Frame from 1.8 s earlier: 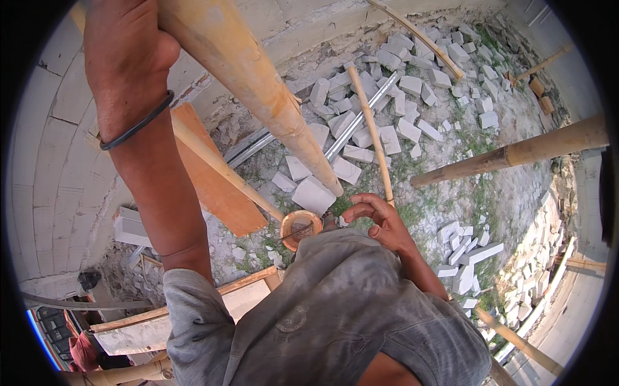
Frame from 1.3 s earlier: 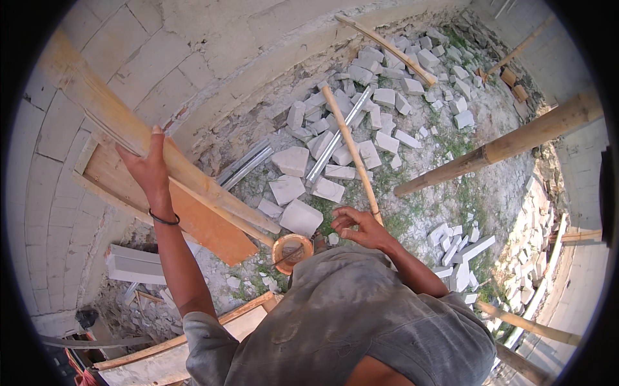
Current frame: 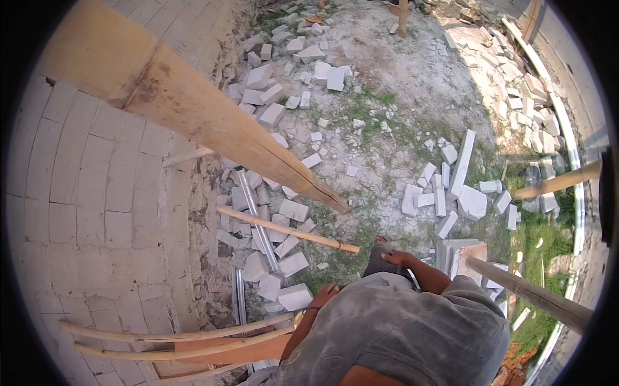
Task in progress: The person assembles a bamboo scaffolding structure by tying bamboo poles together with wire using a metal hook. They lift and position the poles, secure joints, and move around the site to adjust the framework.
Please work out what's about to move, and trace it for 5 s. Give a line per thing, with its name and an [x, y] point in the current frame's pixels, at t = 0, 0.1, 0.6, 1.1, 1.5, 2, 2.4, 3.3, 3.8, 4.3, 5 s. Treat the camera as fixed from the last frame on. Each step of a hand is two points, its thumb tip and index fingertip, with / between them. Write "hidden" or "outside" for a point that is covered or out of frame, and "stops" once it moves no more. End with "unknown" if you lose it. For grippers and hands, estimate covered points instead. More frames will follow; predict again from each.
short wooden block: hidden hidden hidden hidden hidden hidden hidden [239, 57] [242, 64] [238, 44] [390, 41]
left hand: [339, 290]/[336, 288] [342, 289]/[340, 278] [375, 210]/[356, 207] [359, 120]/[349, 124] [328, 131]/[321, 133] [333, 80]/[333, 90] [312, 106]/[312, 107] [216, 74]/[208, 77] [192, 93]/[187, 84] [192, 96]/[187, 87] [287, 61]/[287, 62]
right hand: [381, 256]/[390, 254] [389, 260]/[395, 260] [416, 224]/[411, 236] [411, 124]/[410, 133] [412, 100]/[418, 108] [402, 78]/[405, 81] [365, 56]/[370, 60] [272, 57]/[274, 58] [248, 81]/[256, 79] [255, 55]/[253, 59] [400, 76]/[405, 79]

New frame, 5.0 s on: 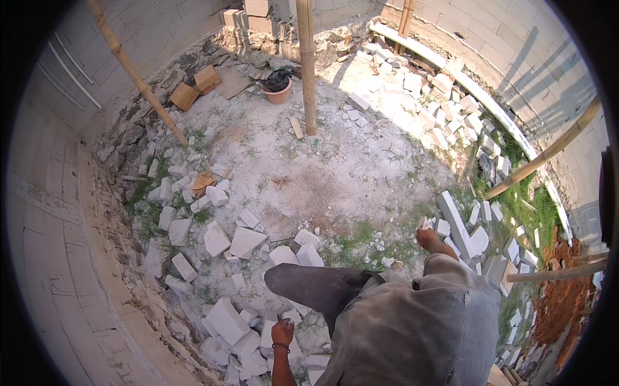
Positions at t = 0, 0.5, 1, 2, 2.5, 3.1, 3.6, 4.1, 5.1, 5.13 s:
short wooden block: [425, 225] [416, 196] [487, 202] [440, 110] [434, 98] [434, 84] [444, 115] [467, 148] [517, 110] [517, 112]
left hand: [294, 323]/[289, 321] [405, 308]/[405, 289] [493, 37]/[478, 16] [461, 34]/[468, 50] [435, 14]/[442, 26] outside/[432, 9] outside/[430, 8] [443, 2]/[452, 10] [506, 116]/[503, 119] [505, 116]/[503, 119]
right hand: [416, 234]/[421, 233] [406, 203]/[402, 209] [471, 217]/[465, 221] [439, 139]/[435, 144] [430, 125]/[427, 128] [436, 112]/[430, 115] [442, 140]/[436, 143] [460, 165]/[454, 167] [508, 115]/[507, 118] [508, 118]/[506, 121]

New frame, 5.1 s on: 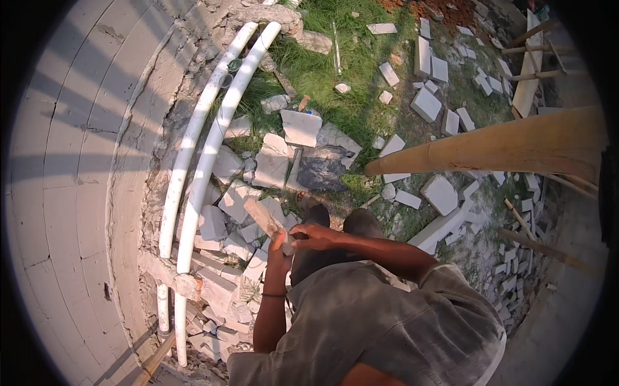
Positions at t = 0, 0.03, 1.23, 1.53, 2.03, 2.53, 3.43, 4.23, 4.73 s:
short wooden block: [267, 222] [265, 216] [307, 171] [306, 172] [291, 176] [236, 213] hidden [448, 240] [514, 273]
large flat grey board: [339, 145] [339, 145] [339, 145] [340, 145] [334, 136] [328, 123] [413, 263] [415, 347] [465, 335]
small flat grey board: hidden hidden hidden hidden hidden [252, 230] hidden [439, 242] [505, 278]
dark patterned rag: [322, 168] [322, 168] [322, 168] [322, 168] [321, 178] [339, 198] [370, 232] stops
left hand: [280, 231]/[285, 228] [279, 230]/[283, 227] [305, 183]/[296, 177] [306, 185]/[299, 177] [296, 192]/[286, 187] [251, 223]/[242, 228] [329, 187]/[313, 183] [441, 251]/[435, 238] [507, 280]/[506, 272]
right hand: [296, 246]/[291, 232] [297, 237]/[295, 225] [351, 146]/[359, 141] [354, 142]/[358, 141] [353, 138]/[356, 137] [336, 123]/[336, 124] [420, 278]/[419, 279] [410, 356]/[409, 358] [460, 344]/[459, 346]

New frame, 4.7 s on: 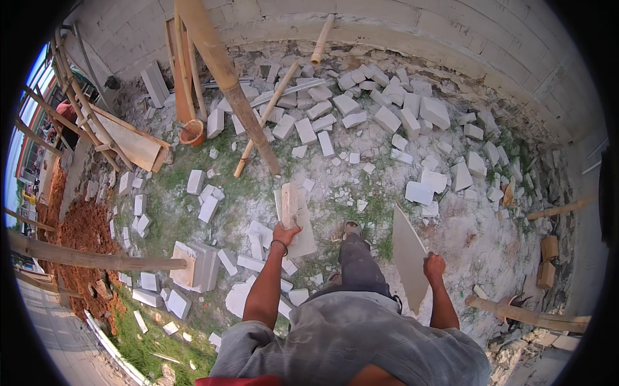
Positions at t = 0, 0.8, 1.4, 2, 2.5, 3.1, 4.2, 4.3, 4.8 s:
short wooden block: [289, 206] [268, 141] [411, 352] [389, 372] outside outside outside outside [210, 385]
large flat grey board: [409, 257] [243, 54] hidden hidden [249, 67] stops
left hand: [300, 228]/[292, 225] [286, 159]/[269, 160] [407, 339]/[416, 335] [390, 362]/[402, 358] outside outside outside outside [211, 385]/outside
right hand: [425, 259]/[430, 259] [302, 103]/[304, 100] [296, 266]/[298, 264] [306, 354]/[306, 348] outside outside [186, 372]/[189, 370] [186, 367]/[187, 365] [188, 360]/[186, 354]

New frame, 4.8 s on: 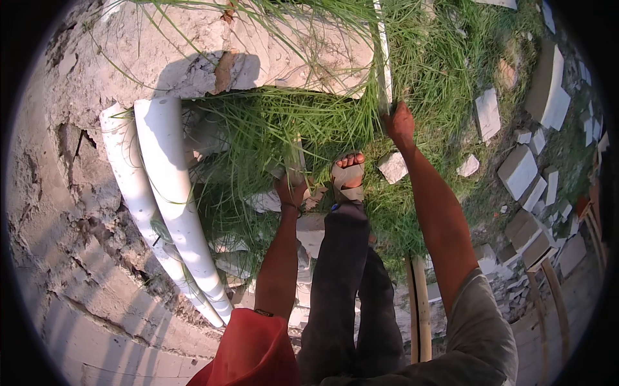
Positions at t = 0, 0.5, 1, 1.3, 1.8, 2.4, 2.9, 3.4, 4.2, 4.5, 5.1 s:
short wooden block: [295, 162] [301, 177] [279, 271] [254, 292] [370, 93] [593, 190] hidden hidden hidden hidden [593, 227]
short metal channel strip: [383, 53] [382, 51] [416, 76] [519, 274] [568, 323] hidden hidden hidden [560, 267] stops
thin wooden slat: hidden [276, 187] [258, 269] [232, 315] [395, 74] hidden hidden hidden hidden hidden [595, 220]
left hand: [308, 180]/[293, 172] [308, 203]/[284, 196] [281, 291]/[258, 283] [271, 294]/[246, 278] [367, 192]/[310, 165] [590, 216]/[581, 187] unknown
right hand: [383, 115]/[398, 105] [375, 112]/[393, 105] [408, 162]/[419, 157] [460, 290]/[440, 288] [551, 332]/[545, 331] unknown

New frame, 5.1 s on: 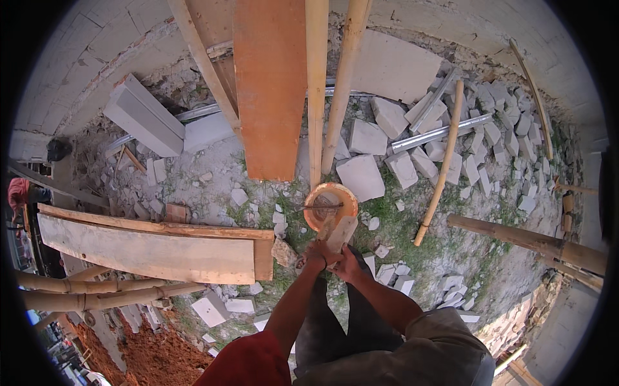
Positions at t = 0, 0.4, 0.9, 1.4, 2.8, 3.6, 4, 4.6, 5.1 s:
thick cracked bamboo pole: [345, 72] [345, 72] [345, 72] [345, 72] [345, 72] outside [374, 14] [103, 263] [83, 357]
short wooden block: [340, 234] [339, 212] [335, 211] [318, 222] hidden hidden [323, 348] [322, 370] outside
thin wooden slat: [325, 230] [321, 210] [318, 211] [301, 229] hidden hidden [308, 352] [311, 375] outside
orange plastic bucket: [330, 207] [330, 207] [330, 207] [318, 227] hidden hidden [318, 342] [318, 365] outside
left hand: [341, 259]/[320, 241] [336, 229]/[326, 216] [339, 217]/[343, 221] [323, 237]/[321, 231] [259, 280]/[266, 286] [285, 317]/[294, 323] [306, 370]/[315, 370] outside outside
right hand: [345, 242]/[333, 244] [351, 223]/[360, 224] [342, 223]/[346, 218] [329, 236]/[331, 230] [348, 9]/[375, 4] outside [336, 31]/[346, 18] outside/[79, 352] unknown

